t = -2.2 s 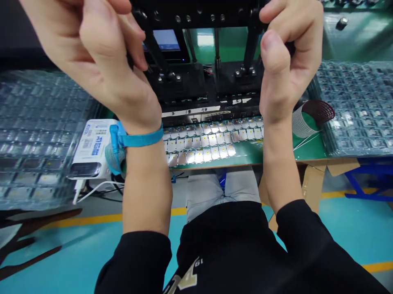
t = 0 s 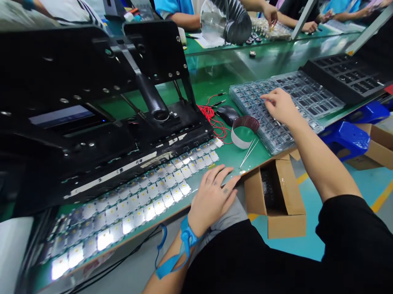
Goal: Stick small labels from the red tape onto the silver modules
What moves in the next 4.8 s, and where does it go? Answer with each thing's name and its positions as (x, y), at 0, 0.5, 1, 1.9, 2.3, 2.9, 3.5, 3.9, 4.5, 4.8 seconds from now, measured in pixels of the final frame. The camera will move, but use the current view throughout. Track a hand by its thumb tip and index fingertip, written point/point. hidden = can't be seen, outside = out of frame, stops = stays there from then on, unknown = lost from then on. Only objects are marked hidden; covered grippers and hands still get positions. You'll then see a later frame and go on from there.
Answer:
small silver module: hidden hidden (201, 179) hidden hidden (192, 183) stops
small silver module: hidden hidden hidden hidden (199, 172) (191, 182) stops
small silver module: hidden hidden hidden hidden hidden hidden (248, 93) (208, 168) (204, 175) (204, 175)
left hand: (235, 190)/(239, 177) (236, 189)/(240, 178) (196, 196)/(200, 190) (204, 191)/(204, 183) (202, 192)/(204, 184) (202, 193)/(204, 185) (210, 198)/(213, 186) stops
right hand: (267, 103)/(261, 99) (259, 102)/(258, 97) (206, 182)/(202, 174) (250, 104)/(250, 101) (212, 172)/(202, 168) (220, 171)/(215, 167) (247, 92)/(247, 90) (214, 173)/(209, 167) (244, 130)/(240, 128) (250, 84)/(252, 86)

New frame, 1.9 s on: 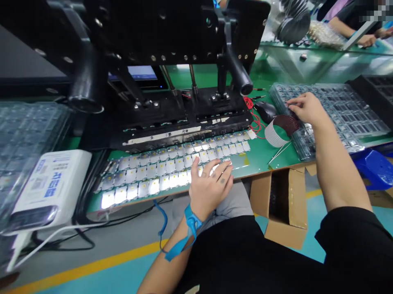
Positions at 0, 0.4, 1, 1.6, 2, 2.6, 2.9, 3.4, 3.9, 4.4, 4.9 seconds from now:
small silver module: hidden (243, 154) (230, 162) stops
small silver module: hidden hidden hidden (292, 94) (242, 155) (237, 161) stops
small silver module: hidden hidden hidden hidden hidden hidden hidden (298, 108) (247, 157) (248, 159) (246, 163)
left hand: (231, 175)/(234, 168) (230, 175)/(233, 168) (228, 176)/(233, 169) (234, 183)/(240, 173) (234, 184)/(240, 173) (233, 183)/(238, 174) (234, 183)/(238, 174) (236, 183)/(238, 174) (235, 184)/(238, 174) (232, 182)/(236, 173) (236, 175)/(238, 166)
right hand: (287, 106)/(288, 103) (250, 158)/(244, 152) (256, 159)/(251, 155) (289, 93)/(291, 91) (246, 161)/(243, 154) (289, 127)/(284, 125) (295, 85)/(294, 89) (296, 111)/(304, 95) (248, 159)/(247, 155) (249, 163)/(247, 155) (250, 168)/(244, 162)

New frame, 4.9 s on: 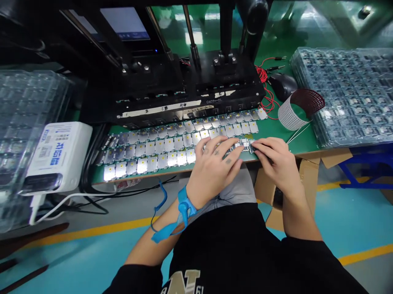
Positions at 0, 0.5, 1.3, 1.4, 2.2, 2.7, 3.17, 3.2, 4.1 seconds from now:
red label tape with white backing: (300, 109) (300, 109) (300, 109) (300, 109) (254, 181) (241, 181) (243, 181) (245, 181) (240, 188)
metal tweezers: (298, 133) (298, 133) (344, 144) (375, 88) hidden hidden hidden hidden (265, 194)
left hand: (239, 159)/(243, 149) (243, 160)/(246, 149) (246, 164)/(249, 149) (246, 164)/(249, 149) (263, 222)/(244, 150) (246, 201)/(234, 169) (246, 200)/(234, 163) (246, 201)/(234, 163) (233, 184)/(240, 161)
right hand: (257, 153)/(251, 146) (257, 152)/(249, 146) (350, 133)/(338, 128) (344, 99)/(348, 85) (275, 174)/(270, 182) (256, 177)/(261, 158) (256, 184)/(260, 169) (260, 184)/(263, 171) (252, 197)/(257, 181)

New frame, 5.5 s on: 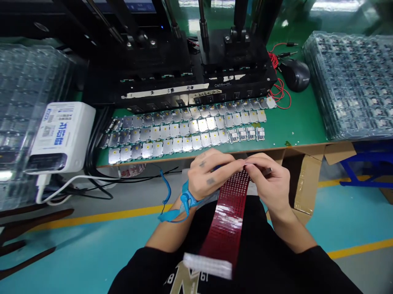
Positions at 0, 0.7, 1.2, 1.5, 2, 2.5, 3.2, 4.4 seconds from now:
red label tape with white backing: (226, 219) (237, 202) (225, 216) (226, 216) (230, 217) (235, 217) (236, 202) (239, 206)
metal tweezers: (265, 171) (264, 174) (265, 176) (267, 180) (267, 176) (271, 178) (267, 173) (293, 159)
left hand: (235, 169)/(245, 166) (240, 170)/(240, 164) (240, 170)/(242, 168) (243, 175)/(243, 172) (242, 177)/(243, 176) (238, 177)/(240, 172) (234, 170)/(237, 166) (239, 169)/(243, 164)
right hand: (244, 167)/(240, 166) (241, 169)/(241, 159) (240, 169)/(238, 165) (242, 171)/(240, 170) (240, 174)/(241, 172) (243, 174)/(244, 176) (266, 168)/(263, 163) (257, 166)/(279, 156)

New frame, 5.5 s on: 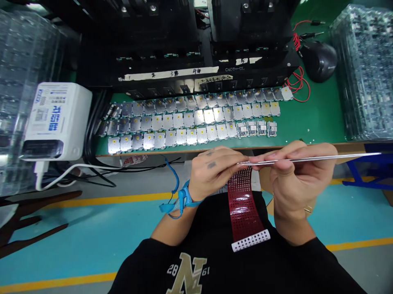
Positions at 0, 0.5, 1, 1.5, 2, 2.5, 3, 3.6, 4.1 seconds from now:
red label tape with white backing: (244, 209) (225, 189) (234, 191) (237, 192) (239, 192) (232, 190) (234, 189) (235, 184) (244, 190)
metal tweezers: (309, 159) (286, 90) (286, 92) (286, 94) (289, 102) (311, 136) (297, 137) (307, 97) (302, 94)
left hand: (246, 167)/(251, 162) (244, 157)/(247, 151) (243, 154)/(244, 150) (241, 153)/(244, 150) (242, 154)/(244, 149) (238, 150)/(242, 145) (237, 150)/(242, 145) (247, 158)/(251, 152) (253, 155)/(255, 150)
right hand: (276, 160)/(293, 161) (260, 99)/(269, 99) (259, 101)/(267, 100) (256, 106)/(265, 104) (256, 111)/(268, 109) (282, 142)/(296, 139) (269, 142)/(284, 137) (283, 99)/(289, 103) (276, 98)/(282, 103)

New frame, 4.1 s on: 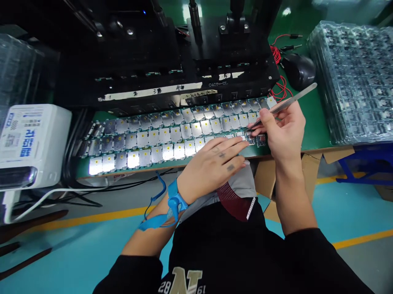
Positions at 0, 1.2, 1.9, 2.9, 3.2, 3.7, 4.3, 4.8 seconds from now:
red label tape with white backing: (235, 203) (241, 201) (244, 200) (244, 200) (244, 200) (245, 201) (234, 223) (226, 225)
metal tweezers: (283, 105) (282, 111) (285, 110) (284, 124) (284, 124) (289, 122) (310, 168) (317, 176)
left hand: (242, 166)/(244, 160) (242, 163)/(244, 158) (243, 163)/(244, 157) (242, 162)/(243, 157) (242, 163)/(243, 158) (243, 163)/(244, 158) (237, 170)/(239, 166) (241, 174)/(244, 171)
right hand: (259, 110)/(266, 113) (254, 119)/(264, 117) (258, 114)/(266, 115) (250, 131)/(257, 127) (252, 130)/(259, 126) (258, 126)/(268, 124) (281, 170)/(292, 167) (284, 175)/(299, 172)

